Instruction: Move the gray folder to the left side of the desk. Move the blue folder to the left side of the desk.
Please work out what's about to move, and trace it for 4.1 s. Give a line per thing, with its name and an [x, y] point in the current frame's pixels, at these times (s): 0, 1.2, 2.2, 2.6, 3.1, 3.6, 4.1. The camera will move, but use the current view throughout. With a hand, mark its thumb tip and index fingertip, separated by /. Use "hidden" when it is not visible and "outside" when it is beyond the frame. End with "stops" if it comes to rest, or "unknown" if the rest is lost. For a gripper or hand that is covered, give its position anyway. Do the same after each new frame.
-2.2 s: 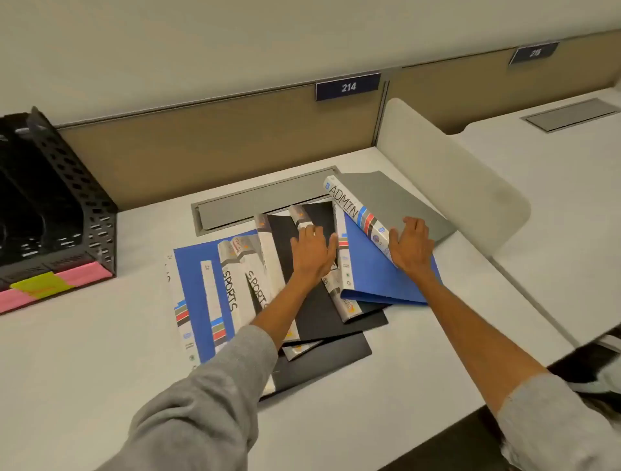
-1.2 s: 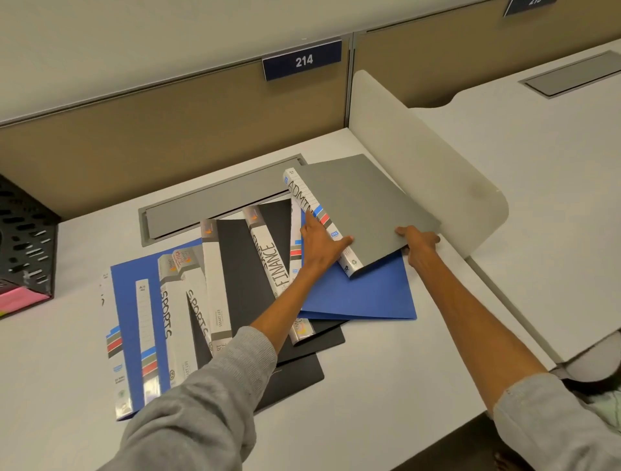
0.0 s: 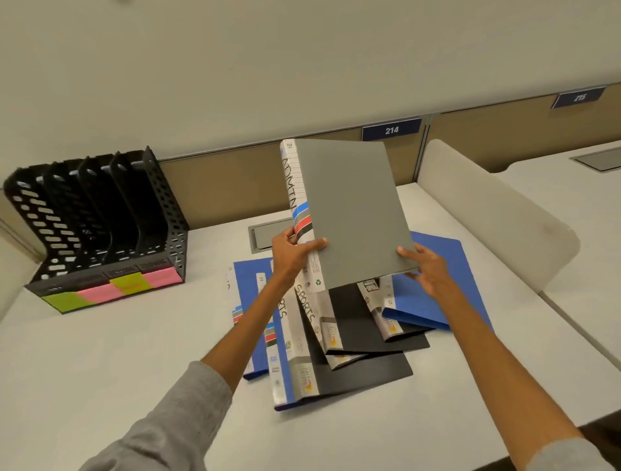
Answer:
gray ADMIN folder: [349, 212] [148, 302] [54, 392] [50, 394] [58, 388] [63, 379] [50, 379]
left hand: [322, 237]/[310, 231] [78, 351]/[57, 351] outside outside outside outside outside
right hand: [399, 250]/[400, 245] [157, 343]/[198, 313] [6, 460]/[74, 419] outside/[55, 437] outside/[50, 438] outside/[57, 423] [72, 402]/[105, 383]

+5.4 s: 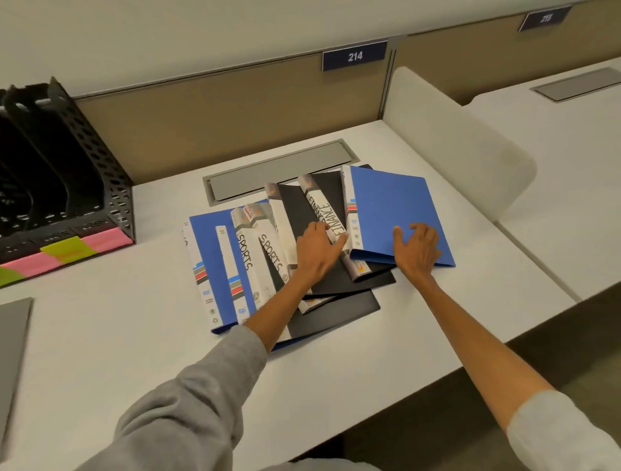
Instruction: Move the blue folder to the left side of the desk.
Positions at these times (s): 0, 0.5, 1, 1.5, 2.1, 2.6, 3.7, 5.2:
blue ADMIN folder: [393, 214] [392, 216] [383, 218] [371, 173] [321, 159] [221, 177] outside outside
left hand: [345, 232]/[327, 227] [371, 238]/[348, 235] [353, 236]/[333, 227] [331, 168]/[331, 177] [311, 185]/[290, 147] [141, 214]/[141, 190] outside [44, 341]/[45, 333]
right hand: [398, 230]/[412, 229] [423, 245]/[449, 252] [411, 237]/[430, 255] [396, 208]/[402, 223] [331, 218]/[333, 224] [245, 220]/[258, 230] outside/[11, 380] [124, 320]/[140, 318]

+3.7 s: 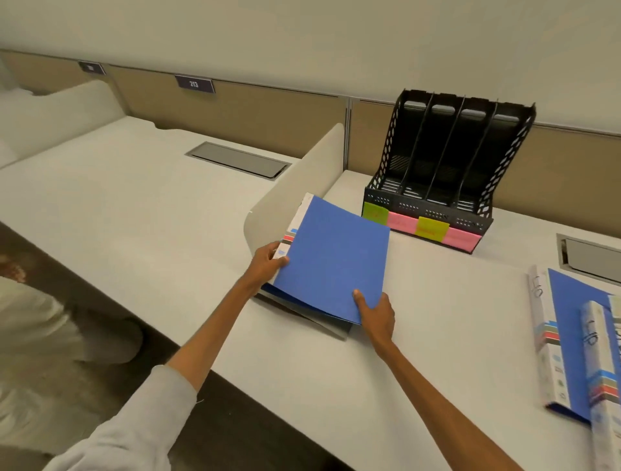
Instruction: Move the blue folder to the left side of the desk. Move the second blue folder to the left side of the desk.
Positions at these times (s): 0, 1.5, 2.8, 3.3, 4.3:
blue ADMIN folder: [330, 260] [303, 263] stops
blue HR folder: [561, 340] [561, 340] [618, 343] outside outside
left hand: [290, 257]/[291, 247] [424, 295]/[424, 288] outside/[578, 355] outside outside
right hand: [356, 291]/[368, 295] [479, 324]/[483, 331] outside outside outside

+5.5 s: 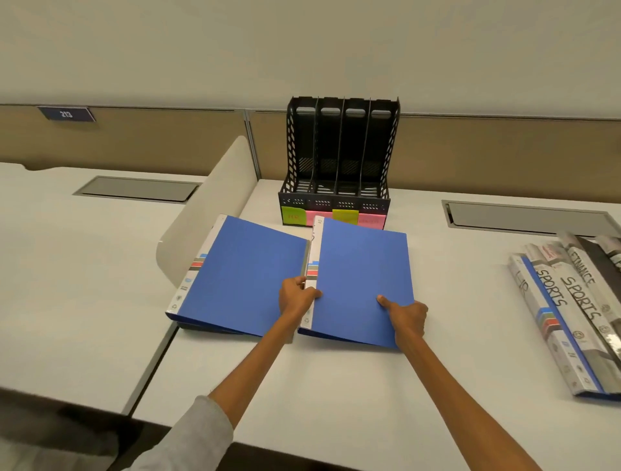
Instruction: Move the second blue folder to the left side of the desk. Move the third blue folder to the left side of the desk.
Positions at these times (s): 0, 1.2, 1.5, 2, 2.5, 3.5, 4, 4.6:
blue HR folder: [357, 282] [350, 292] stops
blue HR folder: [551, 325] [551, 325] [551, 325] [551, 325] [550, 311] [560, 253] [557, 226] [468, 224]
left hand: [320, 293]/[315, 285] [362, 297]/[353, 274] [433, 303]/[416, 285] [559, 321]/[523, 320] [566, 321]/[542, 317] [605, 229]/[564, 228] [605, 200]/[557, 197] [508, 199]/[481, 194]
right hand: [376, 296]/[402, 307] [418, 307]/[441, 304] [496, 315]/[520, 312] [570, 328]/[585, 320] [580, 328]/[593, 316] [578, 280]/[565, 286] unknown

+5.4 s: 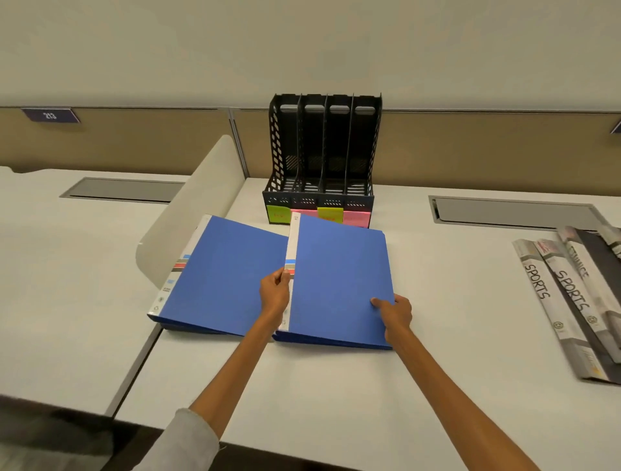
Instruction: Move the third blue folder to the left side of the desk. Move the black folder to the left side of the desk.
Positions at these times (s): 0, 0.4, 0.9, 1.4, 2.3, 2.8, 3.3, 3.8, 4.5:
blue HR folder: [337, 282] [333, 285] [319, 286] stops
black FINANCE folder: [612, 240] [612, 240] [612, 240] [612, 240] [612, 240] outside outside outside outside
left hand: [289, 271]/[293, 276] [298, 286]/[283, 272] [332, 286]/[326, 265] [475, 295]/[470, 281] outside outside outside outside outside
right hand: [372, 301]/[379, 300] [365, 311]/[379, 297] [395, 305]/[406, 295] [522, 306]/[528, 296] outside outside outside outside outside

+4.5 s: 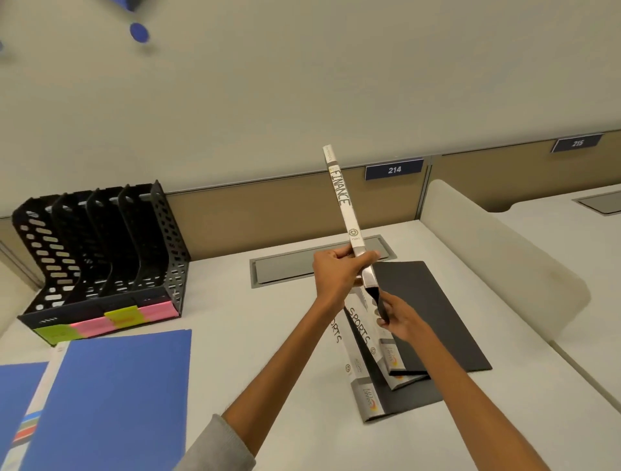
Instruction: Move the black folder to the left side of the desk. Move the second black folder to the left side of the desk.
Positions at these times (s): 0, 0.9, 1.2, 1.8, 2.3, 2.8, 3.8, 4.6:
black FINANCE folder: [355, 233] [289, 252] [267, 287] [238, 354] [228, 378] stops
black FINANCE folder: [427, 313] [427, 313] [427, 313] [427, 313] [427, 313] [427, 313] [418, 314] [408, 281]
left hand: [376, 255]/[370, 248] [253, 296]/[248, 288] [216, 343]/[215, 328] [189, 411]/[187, 407] [172, 436]/[169, 427] [202, 404]/[200, 392] [395, 357]/[378, 352] [403, 320]/[379, 303]
right hand: [372, 288]/[367, 297] [313, 297]/[328, 291] [293, 330]/[317, 316] [267, 390]/[295, 369] [259, 414]/[289, 376] [284, 389]/[300, 369] [443, 347]/[474, 348] [424, 311]/[436, 334]

